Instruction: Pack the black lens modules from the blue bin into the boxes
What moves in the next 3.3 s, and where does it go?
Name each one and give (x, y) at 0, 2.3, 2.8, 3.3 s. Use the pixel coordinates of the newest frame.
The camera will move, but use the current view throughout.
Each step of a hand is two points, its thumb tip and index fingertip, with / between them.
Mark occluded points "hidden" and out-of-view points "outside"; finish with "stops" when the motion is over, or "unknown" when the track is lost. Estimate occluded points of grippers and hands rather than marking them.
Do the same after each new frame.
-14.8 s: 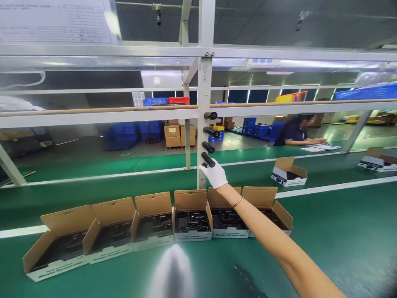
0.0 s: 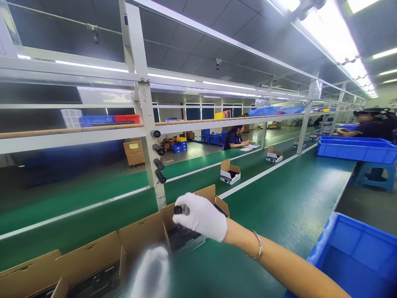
right hand: (175, 216)/(176, 208) (180, 265)/(185, 252) (180, 265)/(187, 254) (179, 263)/(189, 254)

